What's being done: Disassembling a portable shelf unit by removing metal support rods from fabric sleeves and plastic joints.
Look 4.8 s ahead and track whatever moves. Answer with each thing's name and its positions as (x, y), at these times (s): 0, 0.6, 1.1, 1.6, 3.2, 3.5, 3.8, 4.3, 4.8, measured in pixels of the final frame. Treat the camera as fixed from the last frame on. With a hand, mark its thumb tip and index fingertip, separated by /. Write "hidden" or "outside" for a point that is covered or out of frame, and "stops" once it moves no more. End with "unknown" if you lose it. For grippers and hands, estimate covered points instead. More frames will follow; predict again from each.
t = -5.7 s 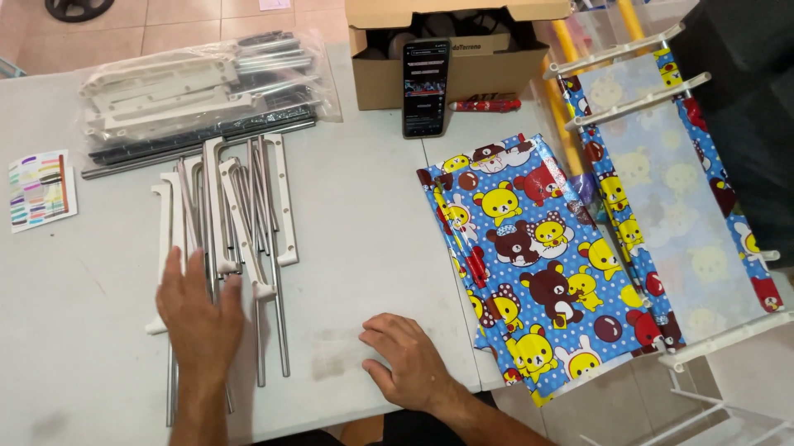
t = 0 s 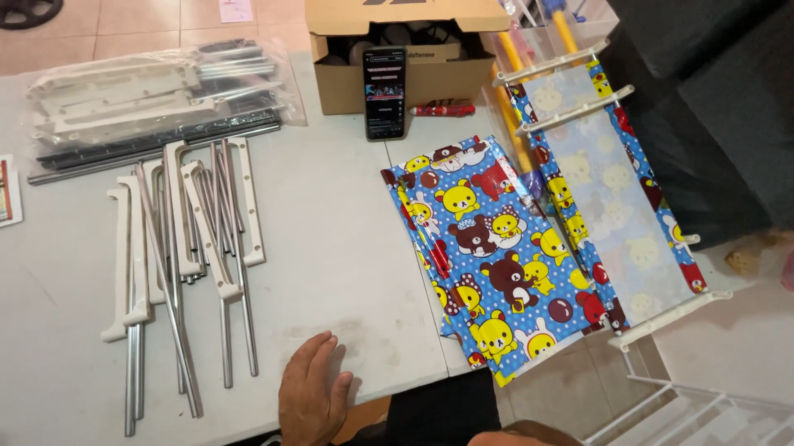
blue cartoon-print fabric sleeve: (614, 211) (614, 211) (608, 206) (621, 197) hidden (283, 307) (293, 327) (295, 321) (301, 315)
white plastic end bracket: (670, 317) (670, 317) (674, 313) (702, 320) hidden (438, 300) (443, 298) (447, 302) (450, 310)
white plastic end bracket: (576, 110) (576, 110) (580, 112) (587, 92) hidden (142, 299) (123, 349) (123, 346) (131, 337)
square cracker: hidden hidden hidden hidden (727, 269) (731, 269) (735, 275) (480, 324) outside

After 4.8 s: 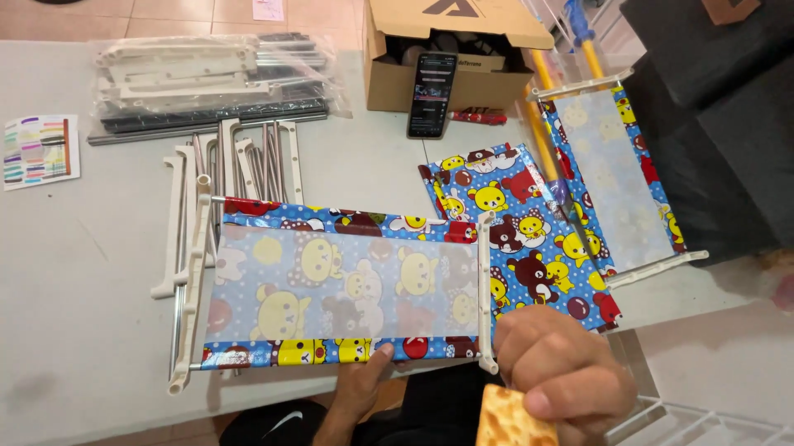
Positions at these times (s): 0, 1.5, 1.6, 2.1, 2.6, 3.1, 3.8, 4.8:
square cracker: (515, 420) (491, 430) (491, 432) (496, 436) hidden hidden hidden hidden
right hand: (529, 414)/(532, 405) (508, 443)/outside outside outside outside outside outside outside

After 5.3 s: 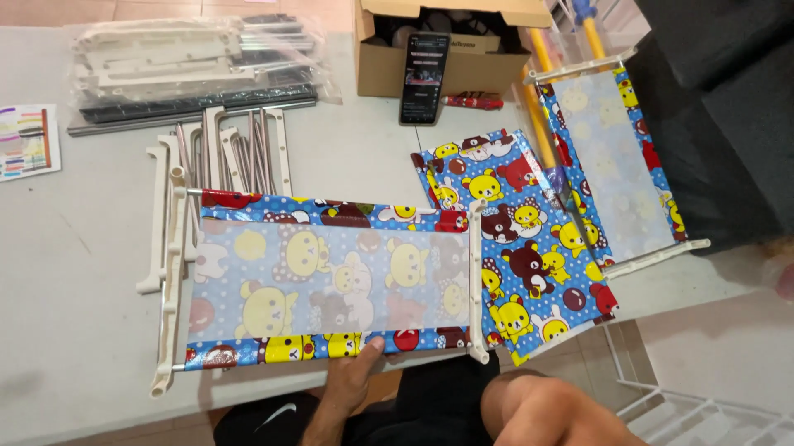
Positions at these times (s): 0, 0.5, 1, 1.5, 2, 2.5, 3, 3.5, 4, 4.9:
blue cartoon-print fabric sleeve: (333, 279) (329, 277) (308, 290) (245, 332) (252, 426) outside (101, 441) outside outside outside
white plastic end bracket: (475, 280) (474, 279) (467, 275) (458, 300) (448, 369) (457, 391) (452, 334) (468, 381) (474, 409) (467, 422)
white plastic end bracket: (172, 281) (168, 283) (139, 302) (58, 305) outside outside outside outside outside outside
left hand: (382, 340)/(365, 307) (379, 340)/(360, 309) (355, 345)/(342, 314) (276, 389)/(215, 344) unknown

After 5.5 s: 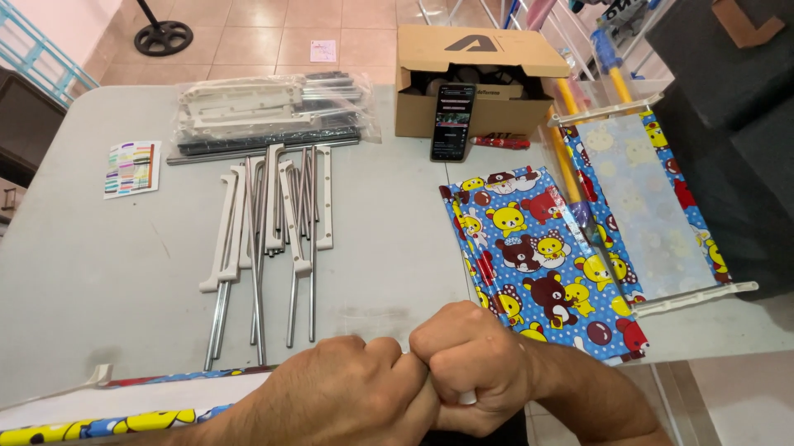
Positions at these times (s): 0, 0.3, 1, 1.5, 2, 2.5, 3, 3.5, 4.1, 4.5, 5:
blue cartoon-print fabric sleeve: (174, 401) (167, 406) (278, 375) (262, 391) hidden hidden hidden (310, 415) (309, 445) (317, 417) (395, 378)
white plastic end bracket: (466, 396) (464, 399) (405, 289) (414, 319) (436, 385) (427, 400) (439, 424) (450, 336) (308, 202) (271, 216) (271, 216)
white plastic end bracket: (68, 385) (80, 388) (73, 386) (68, 385) hidden hidden hidden hidden hidden hidden (178, 416)
left hand: (393, 380)/(387, 404) (397, 383)/(387, 402) (355, 277)/(336, 272) (384, 264)/(364, 277) (410, 406)/(383, 372) (405, 391)/(369, 403) (369, 400)/(369, 405) (268, 422)/(329, 369) outside/(248, 404) (298, 404)/(313, 357) (138, 393)/(131, 325)
right hand: (417, 413)/(464, 391) (411, 415)/(458, 392) (459, 367)/(443, 311) outside/(422, 442) (410, 390)/(413, 362) (423, 396)/(407, 381) (397, 418)/(428, 408) (452, 258)/(453, 266) (341, 227)/(338, 220) (337, 426)/(318, 378) (517, 350)/(515, 334)

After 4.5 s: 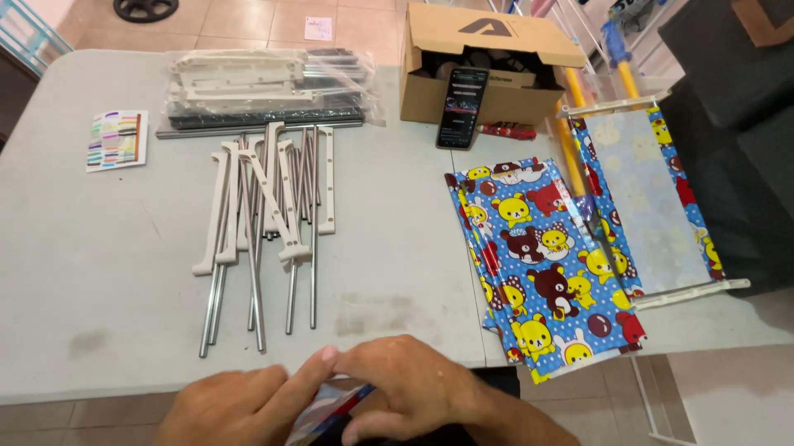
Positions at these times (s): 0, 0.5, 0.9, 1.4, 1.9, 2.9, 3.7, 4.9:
blue cartoon-print fabric sleeve: (329, 415) (399, 376) (417, 323) (504, 321) (548, 276) (540, 265) stops
white plastic end bracket: hidden (177, 413) (237, 305) (108, 284) (158, 271) (287, 238) (179, 241) outside
metal support rod: hidden hidden hidden (325, 382) (365, 358) (480, 286) (418, 277) (282, 289)
metal support rod: hidden hidden hidden (313, 243) (350, 222) (479, 146) (342, 102) (69, 177)
left hand: (307, 400)/(326, 352) (130, 387)/(122, 314) (260, 353)/(269, 340) (123, 339)/(145, 338) unknown
right hand: (351, 425)/(329, 374) (527, 346)/(526, 331) (550, 313)/(545, 286) (614, 310)/(607, 303) (620, 328)/(618, 326) (399, 304)/(430, 309) (337, 313)/(379, 300) (305, 265)/(299, 277)

